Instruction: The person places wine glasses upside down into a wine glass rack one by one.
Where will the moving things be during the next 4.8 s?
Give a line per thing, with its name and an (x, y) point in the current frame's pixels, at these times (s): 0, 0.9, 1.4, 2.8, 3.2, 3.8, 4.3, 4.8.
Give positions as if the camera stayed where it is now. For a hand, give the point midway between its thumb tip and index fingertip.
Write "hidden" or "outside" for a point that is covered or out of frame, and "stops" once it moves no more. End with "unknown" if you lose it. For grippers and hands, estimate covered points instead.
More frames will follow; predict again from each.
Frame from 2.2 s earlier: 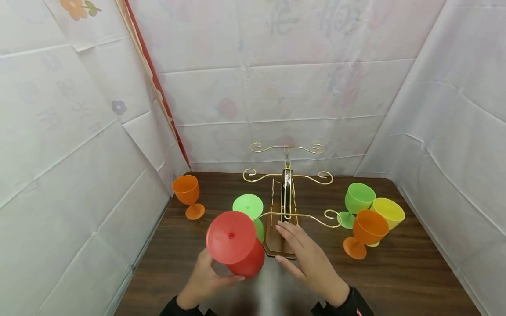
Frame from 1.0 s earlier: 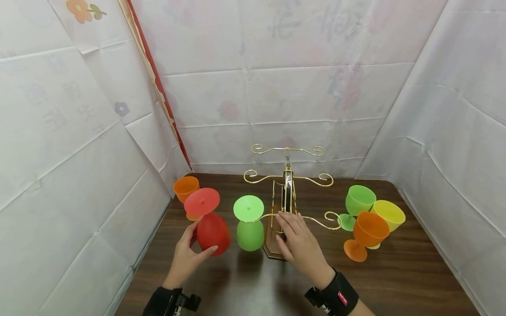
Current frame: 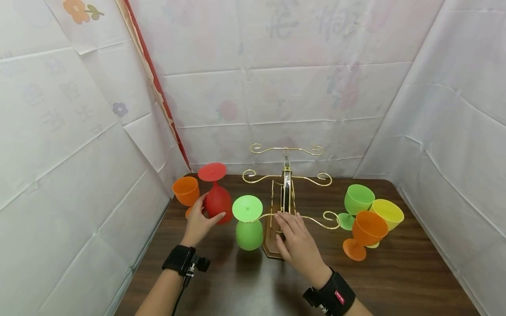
red plastic wine glass: (217, 196) (235, 180) (242, 182) (252, 185) (247, 184) (248, 183) (251, 186) (251, 186)
left hand: (209, 203) (226, 190) (231, 191) (240, 196) stops

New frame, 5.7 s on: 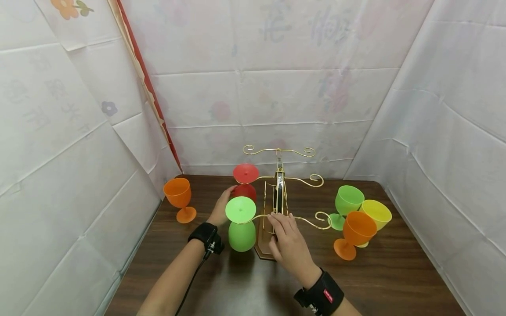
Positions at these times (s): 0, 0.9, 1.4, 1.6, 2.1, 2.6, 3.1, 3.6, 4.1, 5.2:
orange plastic wine glass: (180, 197) (180, 197) (180, 197) (180, 197) (180, 197) (180, 197) (180, 197) (180, 195) (181, 195) (189, 211)
left hand: (232, 196) (211, 202) (188, 194) (174, 190) (149, 195) (160, 201) (169, 193) (169, 191) (170, 190) (176, 207)

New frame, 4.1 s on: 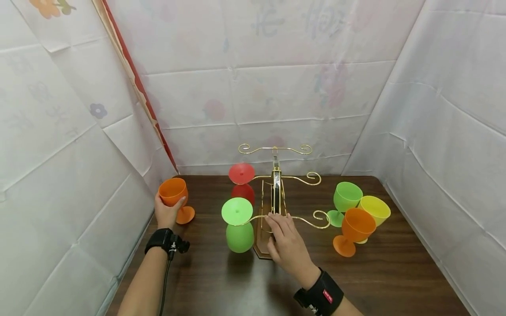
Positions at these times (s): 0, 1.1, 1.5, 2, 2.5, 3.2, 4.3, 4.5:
orange plastic wine glass: (176, 197) (184, 215) (192, 218) (196, 235) (209, 260) (239, 280) (255, 277) (258, 277)
left hand: (165, 193) (171, 210) (179, 215) (182, 231) (198, 256) (227, 274) (246, 275) (250, 275)
right hand: (262, 228) (262, 229) (263, 229) (263, 229) (262, 229) (262, 237) (258, 272) (254, 273)

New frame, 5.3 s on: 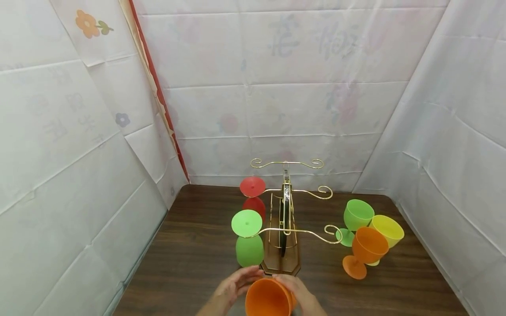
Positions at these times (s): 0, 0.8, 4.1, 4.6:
orange plastic wine glass: (270, 298) (271, 293) (249, 288) (233, 279)
left hand: (244, 274) (260, 295) (240, 291) (226, 285)
right hand: (269, 299) (261, 314) (270, 276) (269, 245)

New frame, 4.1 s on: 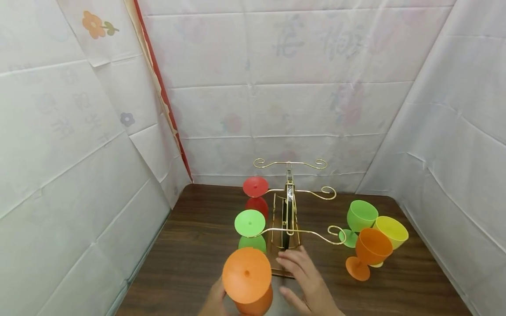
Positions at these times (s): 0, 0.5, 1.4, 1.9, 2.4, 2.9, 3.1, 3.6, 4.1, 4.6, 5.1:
orange plastic wine glass: (251, 288) (235, 279) (207, 251) (208, 219) (223, 194) (234, 182) (235, 179) (237, 178) (245, 174) (252, 173) (259, 174)
left hand: (242, 290) (228, 284) (201, 257) (201, 225) (216, 199) (227, 187) (228, 184) (229, 183) (235, 180) (240, 181) (245, 181)
right hand: (272, 276) (272, 245) (274, 241) stops

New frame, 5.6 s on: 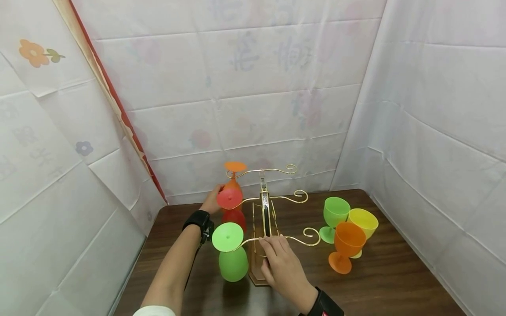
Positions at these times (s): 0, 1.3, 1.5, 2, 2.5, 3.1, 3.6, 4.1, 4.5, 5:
left hand: (221, 193) (222, 191) (223, 191) (226, 191) (227, 189) (220, 191) (214, 197) (207, 208) (199, 227) (195, 252)

